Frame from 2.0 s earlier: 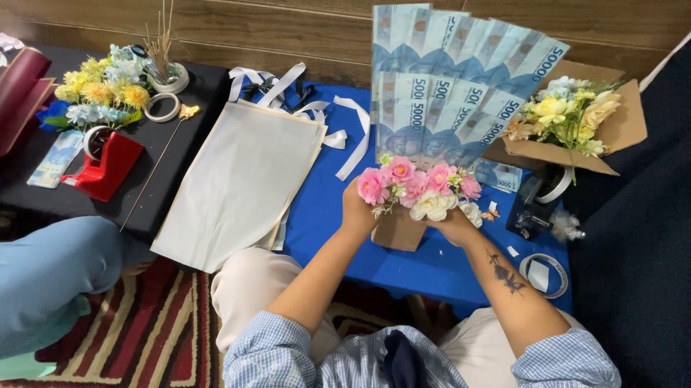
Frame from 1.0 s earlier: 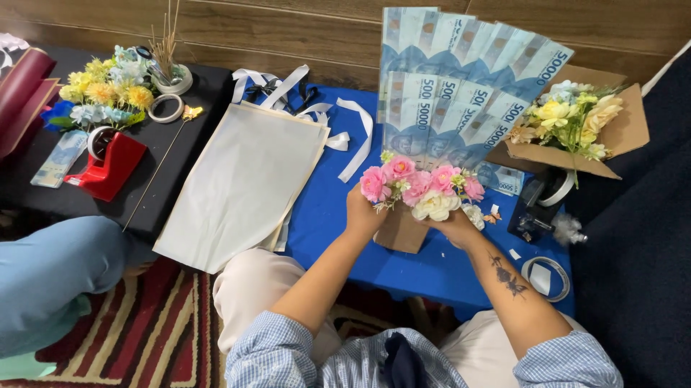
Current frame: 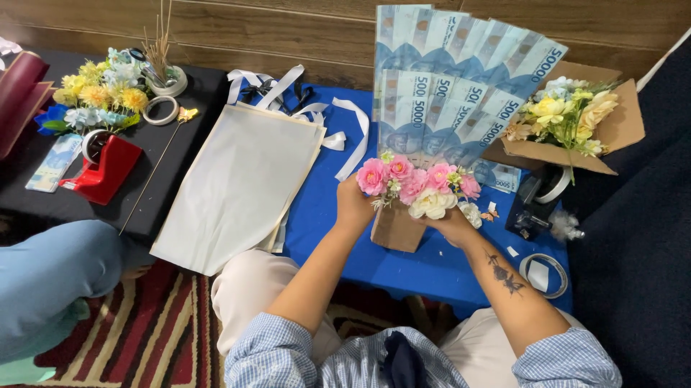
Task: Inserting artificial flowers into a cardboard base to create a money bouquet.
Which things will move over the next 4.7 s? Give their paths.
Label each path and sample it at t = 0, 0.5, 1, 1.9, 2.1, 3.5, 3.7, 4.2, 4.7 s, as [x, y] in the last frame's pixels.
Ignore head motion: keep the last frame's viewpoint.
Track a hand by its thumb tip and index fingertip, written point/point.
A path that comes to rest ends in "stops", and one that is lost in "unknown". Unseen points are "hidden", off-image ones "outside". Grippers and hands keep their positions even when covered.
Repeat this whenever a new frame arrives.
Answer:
left hand: [387, 184]/[381, 182] [396, 188]/[384, 188] [394, 189]/[384, 188] [391, 189]/[382, 189] [391, 190]/[382, 190] [392, 197]/[381, 201] [393, 199]/[381, 205] [391, 202]/[377, 204] [358, 181]/[367, 165]
right hand: [415, 226]/[429, 192] [414, 225]/[429, 192] [415, 225]/[428, 193] [399, 225]/[422, 195] stops

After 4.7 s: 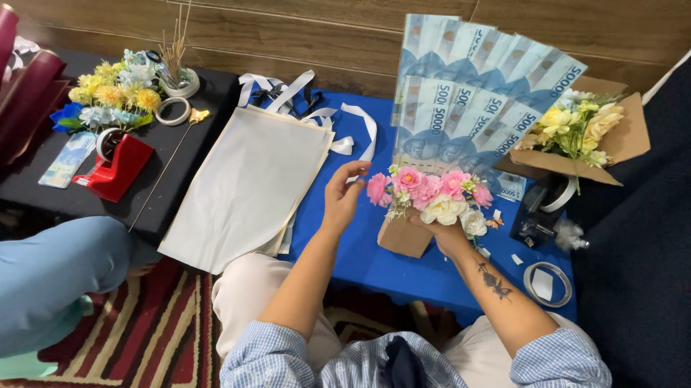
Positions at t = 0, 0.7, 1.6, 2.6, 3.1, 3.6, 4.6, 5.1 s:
money bouquet with pink and white flowers on a cardboard base: [447, 138] [448, 139] [444, 140] [435, 140] [430, 142] stops
left hand: [363, 183]/[372, 167] [368, 192]/[379, 162] [395, 205]/[391, 187] [391, 196]/[389, 189] [394, 196]/[389, 184] [391, 200]/[387, 188] [402, 206]/[389, 197] [401, 209]/[393, 197]

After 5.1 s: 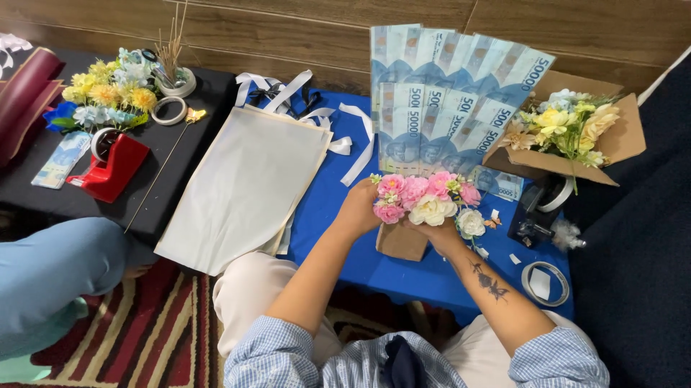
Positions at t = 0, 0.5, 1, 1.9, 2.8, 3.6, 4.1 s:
left hand: [399, 209]/[391, 197] [371, 190]/[378, 179] [382, 202]/[380, 181] [391, 209]/[393, 200] [397, 199]/[392, 191] [380, 194]/[376, 174] [383, 192]/[380, 183]

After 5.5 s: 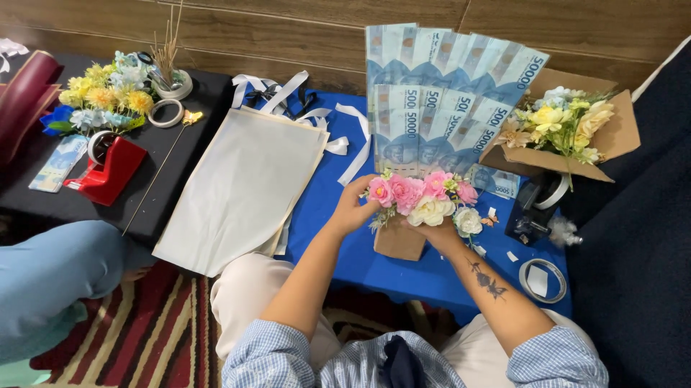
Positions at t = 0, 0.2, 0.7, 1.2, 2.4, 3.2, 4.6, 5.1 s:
money bouquet with pink and white flowers on a cardboard base: [425, 142] [425, 142] [420, 144] [419, 145] [432, 140] [436, 139] [436, 139] [440, 133]
left hand: [387, 202]/[387, 186] [394, 207]/[386, 188] [377, 202]/[381, 196] [382, 203]/[380, 181] [386, 192]/[377, 179] [389, 194]/[377, 170] [391, 204]/[394, 195] [369, 196]/[364, 158]

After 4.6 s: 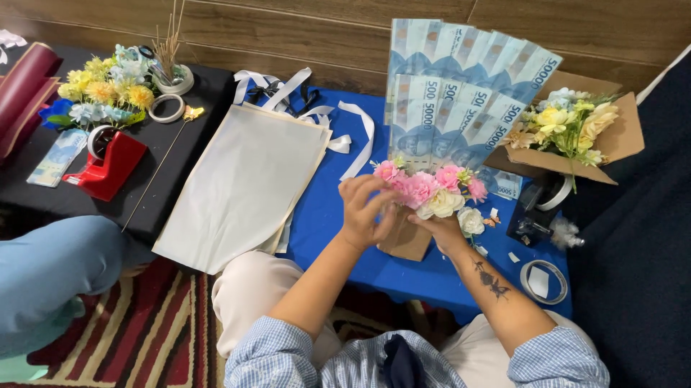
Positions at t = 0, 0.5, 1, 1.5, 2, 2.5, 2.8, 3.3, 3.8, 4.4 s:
money bouquet with pink and white flowers on a cardboard base: [438, 138] [442, 132] [414, 137] [417, 136] [412, 137] [424, 138] [422, 139] [418, 141] [439, 149] [421, 141]
left hand: [395, 202]/[398, 193] [372, 194]/[367, 156] [404, 221]/[396, 185] [401, 216]/[395, 189] [392, 209]/[390, 191] [395, 216]/[394, 197] [409, 216]/[399, 193] [412, 216]/[399, 190] [416, 226]/[408, 203] [416, 218]/[399, 187]
right hand: [408, 224]/[425, 193] [409, 221]/[432, 187] [400, 230]/[424, 192] [403, 208]/[412, 172] [415, 196]/[409, 192] [412, 202]/[416, 197] [421, 189]/[429, 185] [421, 210]/[421, 184] [431, 189]/[441, 191] [424, 202]/[434, 178]

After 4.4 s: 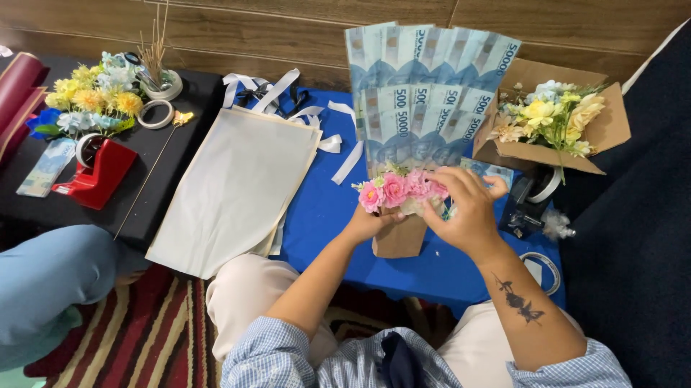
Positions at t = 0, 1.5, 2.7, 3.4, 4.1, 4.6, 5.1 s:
money bouquet with pink and white flowers on a cardboard base: [413, 140] [436, 149] [423, 145] [438, 149] [428, 148] [431, 147] [437, 149]
left hand: [412, 217]/[393, 186] [412, 227]/[403, 197] [398, 210]/[392, 191] [413, 215]/[403, 193] [403, 211]/[398, 192] stops
right hand: [418, 201]/[427, 177] [433, 187]/[431, 182] [408, 205]/[407, 209] [436, 180]/[438, 181] [441, 180]/[441, 182] [442, 171]/[439, 178] [458, 162]/[447, 174]

